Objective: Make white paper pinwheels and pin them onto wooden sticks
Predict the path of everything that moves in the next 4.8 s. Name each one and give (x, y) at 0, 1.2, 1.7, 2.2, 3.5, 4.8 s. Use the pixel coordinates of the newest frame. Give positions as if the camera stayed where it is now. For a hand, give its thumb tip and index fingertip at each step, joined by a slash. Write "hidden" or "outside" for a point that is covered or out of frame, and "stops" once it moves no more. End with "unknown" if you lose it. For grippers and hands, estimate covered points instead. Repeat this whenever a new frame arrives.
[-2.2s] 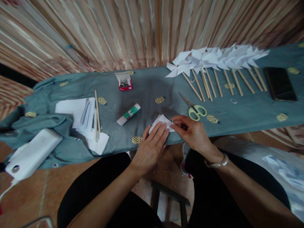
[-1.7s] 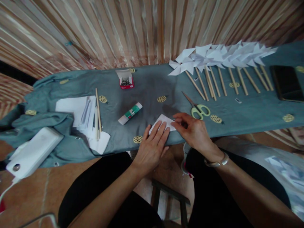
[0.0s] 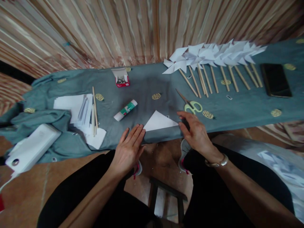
white creased paper square: (159, 122) (159, 130) (166, 124) (166, 114) (153, 91) (155, 91)
green-handled scissors: (189, 104) (189, 104) (189, 104) (188, 105) (177, 123) (176, 123)
left hand: (143, 144)/(146, 130) (142, 126)/(143, 121) (159, 130)/(158, 142) (155, 114)/(152, 122) (146, 95)/(144, 101) (147, 96)/(146, 102)
right hand: (181, 123)/(176, 114) (179, 128)/(173, 128) (184, 124)/(179, 124) (191, 110)/(191, 104) (177, 130)/(167, 122) (176, 130)/(168, 121)

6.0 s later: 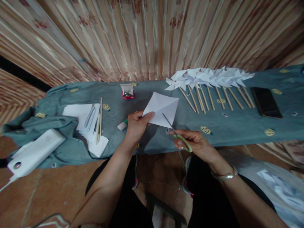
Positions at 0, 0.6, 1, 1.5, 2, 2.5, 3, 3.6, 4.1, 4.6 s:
white creased paper square: (161, 110) (162, 110) (162, 110) (155, 108) (170, 130) (172, 118) (167, 117) (148, 107) (153, 109) (153, 109)
green-handled scissors: (176, 135) (176, 135) (176, 135) (196, 130) (193, 122) (192, 119) (185, 120) (175, 143) (171, 142) (170, 141)
left hand: (154, 113)/(152, 119) (155, 114)/(152, 121) (155, 114)/(153, 120) (149, 112)/(147, 115) (165, 129)/(161, 131) (158, 114)/(164, 112) (173, 124)/(168, 120) (153, 112)/(149, 108) (158, 114)/(154, 110) (158, 115)/(154, 110)
right hand: (175, 143)/(170, 134) (175, 143)/(171, 134) (174, 143)/(169, 135) (199, 137)/(186, 129) (184, 131)/(185, 118) (182, 126)/(185, 117) (175, 125)/(178, 117) (171, 152)/(166, 145) (168, 149)/(164, 145) (167, 148)/(163, 145)

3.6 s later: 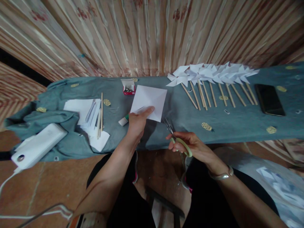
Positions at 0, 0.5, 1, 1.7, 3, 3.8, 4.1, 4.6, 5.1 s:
white creased paper square: (149, 103) (154, 104) (154, 104) (155, 104) (159, 108) (161, 109) stops
left hand: (154, 107)/(150, 103) (159, 110)/(155, 105) (159, 110)/(155, 106) (159, 109)/(155, 105) (161, 115)/(159, 106) (162, 117)/(159, 111) stops

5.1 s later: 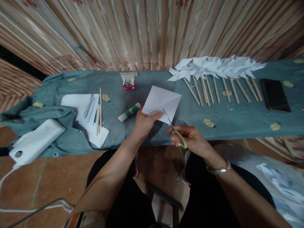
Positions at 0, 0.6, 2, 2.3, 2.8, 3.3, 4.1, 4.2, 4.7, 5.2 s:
white creased paper square: (161, 104) (156, 102) (175, 99) (166, 101) (147, 93) (151, 96) (153, 98) (153, 98) (152, 98) (155, 98)
green-handled scissors: (174, 130) (193, 126) (204, 102) (195, 103) (172, 128) (170, 129) stops
left hand: (163, 113)/(160, 107) (159, 108)/(154, 104) (175, 106)/(173, 103) (165, 101)/(163, 97) (144, 94)/(144, 92) (147, 97)/(150, 98) (150, 98)/(152, 100) (150, 99)/(152, 99) (150, 99)/(151, 100) (152, 99)/(153, 99)
right hand: (169, 139)/(168, 135) (191, 129)/(183, 129) (191, 103)/(193, 101) (182, 104)/(184, 102) (168, 136)/(164, 131) (165, 137)/(161, 133) (165, 137)/(162, 133) stops

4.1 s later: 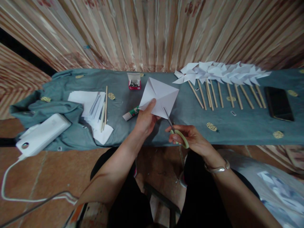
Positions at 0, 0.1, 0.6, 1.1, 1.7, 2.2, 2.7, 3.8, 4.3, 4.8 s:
white creased paper square: (159, 98) (159, 98) (158, 98) (161, 99) (162, 101) (162, 101) (162, 101) (161, 100) (158, 100) (176, 121)
green-handled scissors: (174, 130) (174, 130) (173, 130) (174, 129) (174, 128) (174, 128) (174, 128) (173, 130) (196, 121) (200, 115)
left hand: (156, 99)/(158, 100) (156, 99)/(158, 100) (156, 99)/(157, 101) (158, 100)/(159, 100) (159, 102)/(162, 101) (159, 101)/(160, 101) (160, 101)/(161, 102) (157, 102)/(160, 100) (156, 100)/(156, 96) (176, 117)/(173, 112)
right hand: (170, 137)/(165, 133) (170, 137)/(166, 133) (169, 139)/(166, 133) (169, 138)/(167, 133) (170, 136)/(167, 132) (169, 136)/(167, 132) (169, 136)/(167, 132) (168, 139)/(167, 134) (188, 124)/(185, 122) (188, 124)/(190, 116)

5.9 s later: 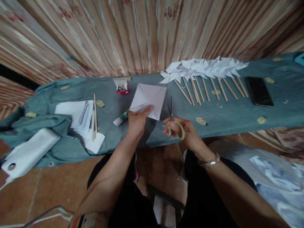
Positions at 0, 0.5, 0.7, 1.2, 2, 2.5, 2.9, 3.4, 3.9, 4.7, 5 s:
white creased paper square: (148, 101) (148, 100) (150, 100) (150, 101) (149, 100) (152, 103) (155, 104) (154, 104) (154, 105) (151, 108) (159, 113)
green-handled scissors: (173, 123) (163, 132) (164, 131) (164, 131) (165, 131) (165, 130) (166, 129) (166, 129) (166, 129) (186, 127) (191, 121)
left hand: (155, 106)/(150, 100) (153, 105)/(149, 103) (154, 106)/(150, 106) (154, 107)/(150, 107) (152, 108)/(149, 107) (155, 109)/(152, 108) (157, 111)/(155, 109) (157, 111)/(154, 110) (157, 111)/(154, 110) (154, 113)/(152, 109) (159, 121)/(158, 111)
right hand: (168, 122)/(165, 125) (159, 136)/(160, 139) (159, 136)/(160, 138) (160, 136)/(160, 139) (160, 137)/(160, 137) (160, 136)/(161, 136) (160, 137)/(162, 136) (160, 137)/(163, 136) (160, 137)/(162, 136) (186, 132)/(188, 124) (192, 126)/(196, 120)

